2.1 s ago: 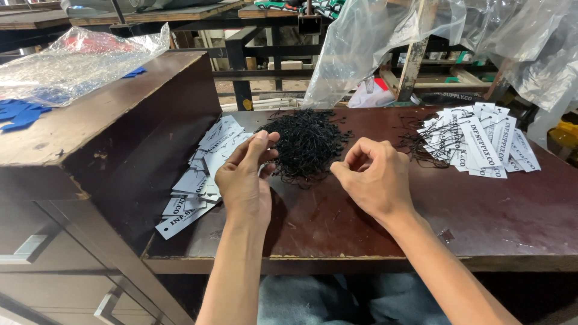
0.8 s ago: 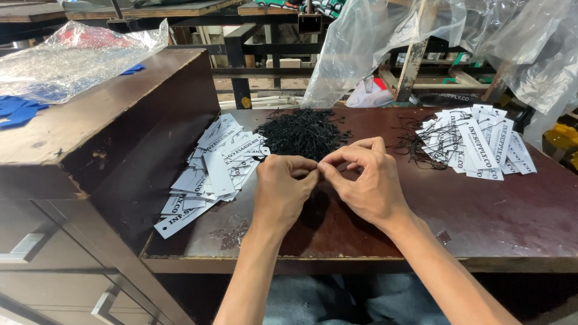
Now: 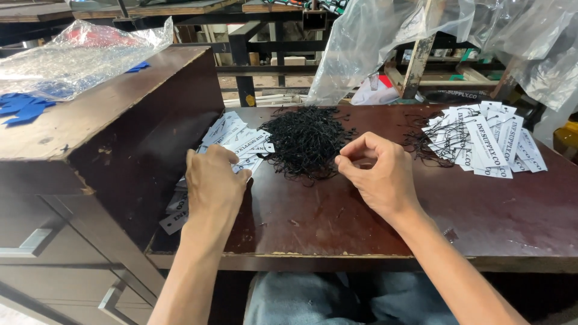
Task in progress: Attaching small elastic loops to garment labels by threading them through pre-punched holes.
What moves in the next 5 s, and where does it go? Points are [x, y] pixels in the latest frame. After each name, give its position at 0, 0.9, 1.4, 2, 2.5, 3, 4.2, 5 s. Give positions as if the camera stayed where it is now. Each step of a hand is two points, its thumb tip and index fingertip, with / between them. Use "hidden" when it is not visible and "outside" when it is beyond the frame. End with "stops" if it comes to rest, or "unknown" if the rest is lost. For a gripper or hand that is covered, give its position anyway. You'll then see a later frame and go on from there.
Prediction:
white paper garment label: [218, 160] [215, 153] [238, 145] [301, 175] [307, 183] [311, 181] [328, 150] [333, 147]
left hand: [244, 174]/[235, 160] [215, 162]/[217, 140] [238, 155]/[240, 133] [303, 157]/[312, 152] [313, 161]/[317, 152] [320, 159]/[317, 149] [313, 164]/[312, 156] [316, 163]/[311, 152]
right hand: [336, 159]/[343, 158] [336, 161]/[338, 157] [336, 158]/[335, 154] [336, 159]/[334, 154] [336, 152]/[333, 149] [331, 159]/[331, 155] [351, 144]/[352, 140] [324, 160]/[322, 155]

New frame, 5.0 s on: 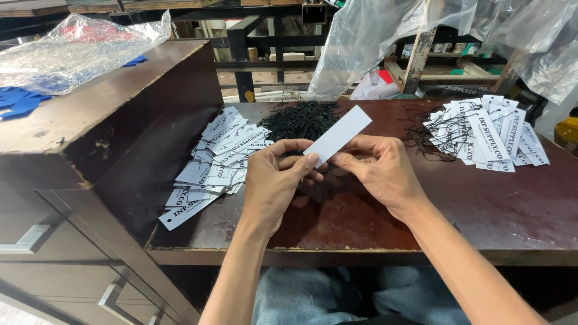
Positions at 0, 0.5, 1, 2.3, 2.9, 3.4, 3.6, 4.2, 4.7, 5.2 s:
white paper garment label: [337, 136] [347, 140] [349, 142] [341, 144] [357, 153] [353, 144] [352, 145] [348, 144] [351, 141] [365, 138]
black elastic string loop: [331, 168] [329, 172] [328, 174] [327, 173] [324, 170] [319, 156] [315, 149] [290, 147] [277, 155] [307, 155]
left hand: [317, 156]/[312, 146] [325, 155]/[316, 155] [326, 160]/[322, 159] [325, 163]/[323, 165] [325, 165]/[325, 167] [308, 148]/[310, 152] [304, 145]/[306, 149] [265, 164]/[267, 171] [229, 175]/[234, 189] [271, 186]/[270, 189]
right hand: [325, 154]/[323, 149] [322, 157]/[321, 156] [323, 164]/[322, 165] [321, 161]/[318, 162] [325, 158]/[327, 160] [348, 140]/[354, 142] [352, 140]/[353, 142] [352, 143]/[353, 138] [356, 139]/[358, 142] [382, 136]/[376, 133]

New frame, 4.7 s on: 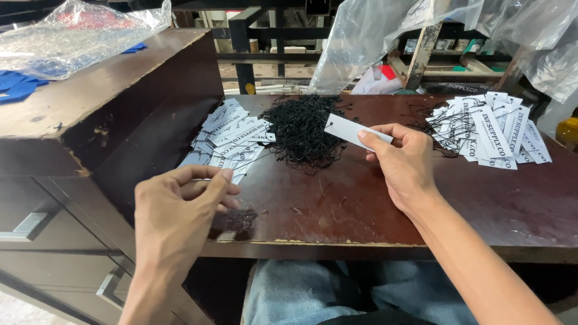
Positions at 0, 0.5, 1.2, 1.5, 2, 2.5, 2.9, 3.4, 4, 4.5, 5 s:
white paper garment label: [358, 134] [371, 131] [518, 111] [516, 130] [514, 136] stops
black elastic string loop: [280, 147] [309, 149] [470, 113] hidden hidden hidden hidden hidden hidden hidden hidden
left hand: [231, 167]/[236, 181] [273, 179]/[272, 181] [288, 182]/[291, 198] [289, 182]/[291, 195] [289, 183]/[292, 195] [295, 175]/[298, 185] [335, 133]/[342, 144] [293, 128]/[290, 131] [272, 120]/[273, 127] [331, 158]/[340, 152] [313, 151]/[317, 147]
right hand: [360, 133]/[362, 136] [386, 130]/[380, 128] [526, 115]/[540, 113] [518, 124]/[526, 125] [356, 148]/[355, 146] [349, 152]/[351, 154] [345, 162]/[337, 173] [352, 184]/[351, 199] [365, 167]/[365, 177] [336, 145]/[334, 140] [338, 142]/[335, 144]

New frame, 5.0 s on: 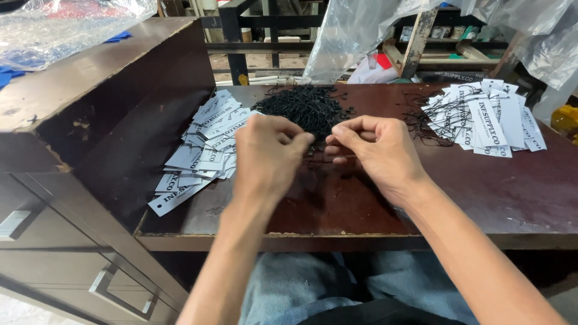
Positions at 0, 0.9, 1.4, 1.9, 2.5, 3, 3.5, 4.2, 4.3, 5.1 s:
white paper garment label: hidden hidden [226, 120] [280, 140] [319, 145] [316, 163] [317, 168] [319, 170] [320, 172] [312, 177]
black elastic string loop: [323, 155] [321, 162] [321, 162] [321, 163] [334, 159] [334, 158] [338, 156] [336, 156] [336, 158] [330, 162]
left hand: [306, 139]/[310, 136] [232, 128]/[222, 132] [234, 135]/[225, 139] [287, 144]/[284, 134] [318, 139]/[329, 131] [319, 151]/[330, 140] [315, 158]/[322, 135] [319, 154]/[323, 137] [323, 149]/[325, 133] [324, 151]/[326, 141]
right hand: [332, 130]/[329, 133] [331, 145]/[334, 136] [331, 147]/[333, 137] [332, 148]/[332, 135] [328, 147]/[328, 138] [328, 143]/[333, 127] [329, 145]/[334, 128] [330, 143]/[329, 134] [328, 146]/[328, 135] [324, 150]/[334, 129]

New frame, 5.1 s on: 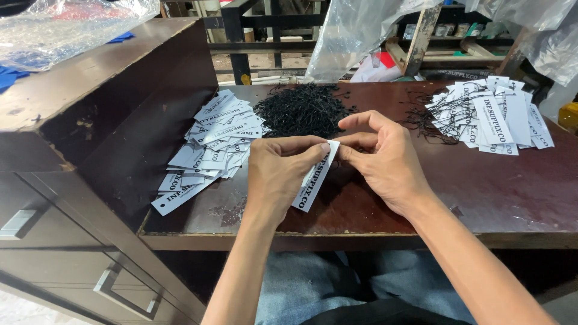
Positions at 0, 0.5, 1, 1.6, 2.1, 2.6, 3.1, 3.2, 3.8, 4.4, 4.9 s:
white paper garment label: [315, 175] [304, 170] [310, 145] [316, 130] [325, 127] [343, 116] [502, 90] [512, 95] [510, 102] [506, 112] [506, 112]
black elastic string loop: [333, 161] [323, 151] [303, 126] [283, 126] [274, 135] [311, 122] [463, 98] [472, 98] hidden hidden hidden
left hand: [327, 149]/[328, 139] [314, 139]/[310, 131] [309, 123]/[304, 115] [262, 145]/[260, 137] [236, 174]/[234, 164] [252, 171]/[252, 166] [252, 175]/[254, 169] [252, 176]/[255, 170] [266, 162]/[274, 164] [288, 153]/[292, 154] [278, 146]/[277, 141]
right hand: [327, 149]/[337, 127] [324, 141]/[327, 145] [309, 173]/[313, 171] [327, 155]/[324, 145] [333, 148]/[331, 141] [348, 138]/[352, 132] [499, 98]/[503, 102] [510, 100]/[512, 107] [436, 116]/[445, 119] [316, 155]/[314, 143] [327, 148]/[325, 146]

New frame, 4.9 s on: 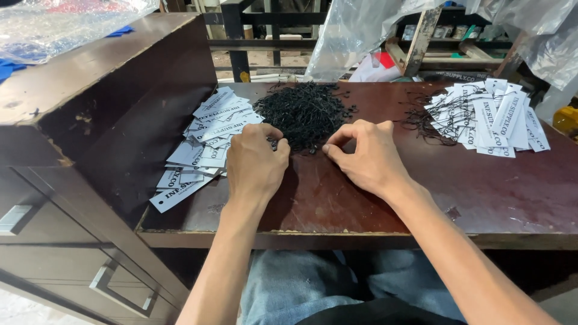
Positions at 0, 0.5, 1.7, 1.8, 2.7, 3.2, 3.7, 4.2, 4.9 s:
white paper garment label: hidden hidden hidden hidden hidden hidden hidden [230, 119] [294, 136]
black elastic string loop: [312, 152] [333, 142] [323, 157] [328, 163] [306, 157] [310, 161] [320, 164] [322, 165] [325, 171]
left hand: [279, 146]/[279, 141] [330, 132]/[336, 149] [266, 137]/[270, 146] [288, 141]/[291, 154] [296, 146]/[304, 155] [303, 152]/[310, 165] [237, 132]/[230, 117] [230, 125]/[225, 110] [291, 136]/[294, 118]
right hand: [328, 149]/[326, 147] [338, 138]/[334, 140] [376, 155]/[375, 164] [370, 150]/[367, 152] [301, 153]/[304, 149] [306, 157]/[308, 153] [314, 155]/[319, 153] [315, 151]/[316, 143] [326, 147]/[321, 142]

